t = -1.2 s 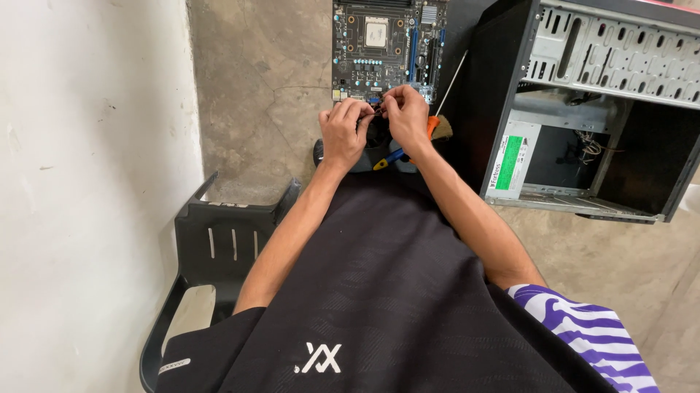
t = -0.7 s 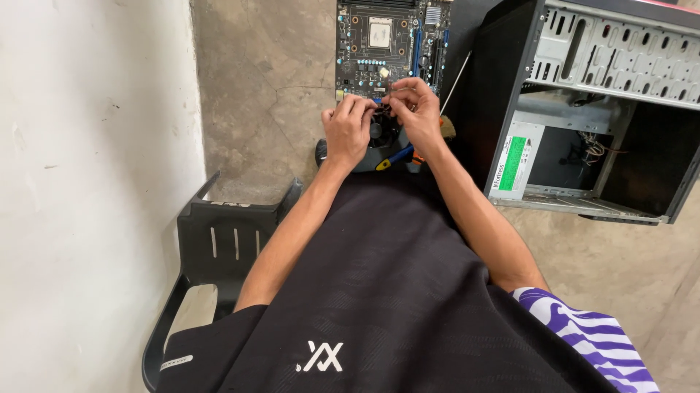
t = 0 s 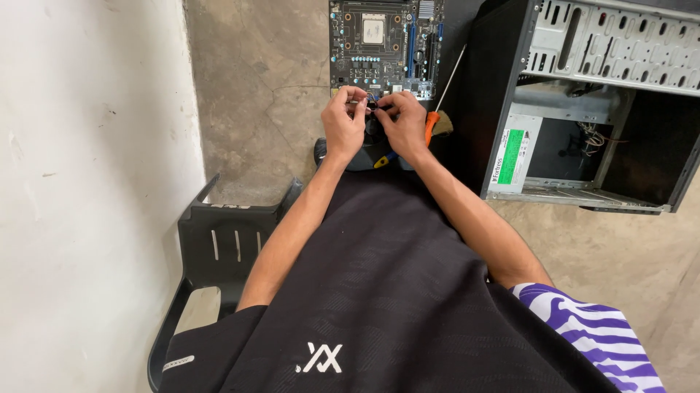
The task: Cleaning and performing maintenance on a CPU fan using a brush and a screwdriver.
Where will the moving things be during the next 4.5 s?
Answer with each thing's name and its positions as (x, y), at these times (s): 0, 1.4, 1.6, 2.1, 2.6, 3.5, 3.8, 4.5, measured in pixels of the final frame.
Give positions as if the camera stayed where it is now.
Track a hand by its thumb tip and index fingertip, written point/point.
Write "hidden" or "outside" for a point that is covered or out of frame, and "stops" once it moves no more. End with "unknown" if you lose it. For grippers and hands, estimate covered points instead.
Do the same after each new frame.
left hand: (362, 99)/(366, 95) (367, 97)/(364, 107) (370, 98)/(363, 106) (371, 103)/(366, 106) (370, 99)/(368, 103) (375, 107)/(369, 101) (382, 141)/(365, 84) (380, 137)/(356, 81)
right hand: (379, 109)/(379, 103) (391, 100)/(391, 99) (395, 97)/(387, 93) (381, 94)/(382, 101) (395, 91)/(393, 100) (398, 83)/(392, 91) (395, 78)/(394, 84) (434, 15)/(437, 27)

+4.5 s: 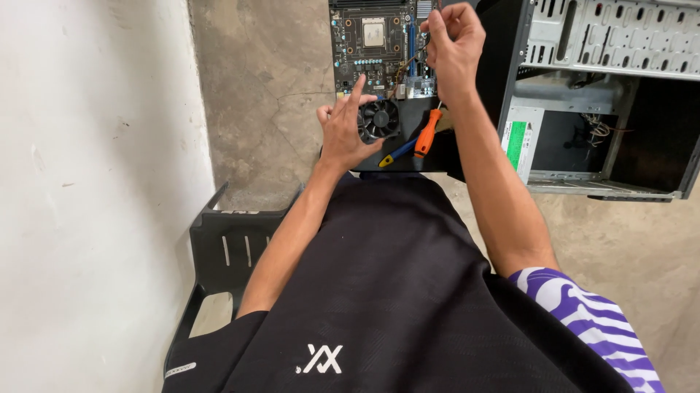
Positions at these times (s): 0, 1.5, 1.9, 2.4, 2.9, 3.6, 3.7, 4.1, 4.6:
black CPU fan with cable: (380, 119) (339, 112) (349, 120) (366, 123) (372, 126) (374, 126) (374, 126) (377, 130) (377, 151)
left hand: (386, 135)/(361, 81) (349, 132)/(309, 79) (368, 131)/(309, 90) (373, 125)/(347, 97) (331, 101)/(311, 81) (346, 114)/(317, 86) (341, 110)/(332, 89) (338, 97)/(338, 83) (377, 185)/(385, 113)
right hand: (435, 13)/(438, 25) (413, 134)/(407, 124) (368, 156)/(387, 105) (368, 142)/(383, 102) (380, 145)/(380, 105) (381, 143)/(385, 105) (376, 150)/(385, 104) (379, 149)/(389, 101) (373, 173)/(390, 125)

